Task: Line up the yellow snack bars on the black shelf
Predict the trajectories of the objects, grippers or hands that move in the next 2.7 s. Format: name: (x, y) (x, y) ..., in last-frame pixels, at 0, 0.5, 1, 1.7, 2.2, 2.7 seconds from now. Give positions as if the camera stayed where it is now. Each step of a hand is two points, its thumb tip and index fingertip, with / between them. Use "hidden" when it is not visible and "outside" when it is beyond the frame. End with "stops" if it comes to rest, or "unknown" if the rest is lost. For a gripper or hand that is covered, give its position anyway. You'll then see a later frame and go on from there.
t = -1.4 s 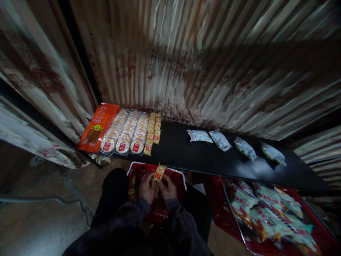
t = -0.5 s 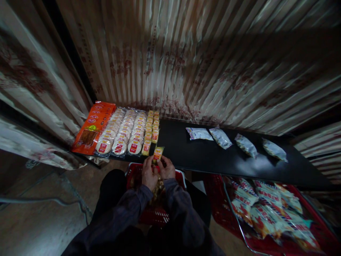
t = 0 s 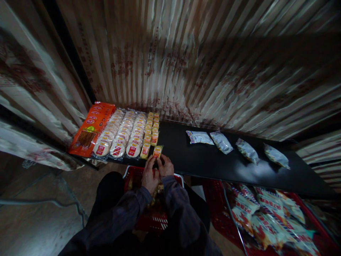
yellow snack bar: (157, 152) (156, 147) (155, 145) (155, 144) stops
left hand: (155, 170)/(156, 158) (155, 166)/(157, 153) (154, 168)/(158, 152) (151, 162)/(158, 152) (153, 160)/(157, 149) (155, 157)/(158, 148)
right hand: (158, 158)/(158, 155) (157, 153)/(157, 150) (157, 150)/(157, 146) (156, 150)/(156, 147) (165, 141)/(164, 138) (159, 138)/(159, 134)

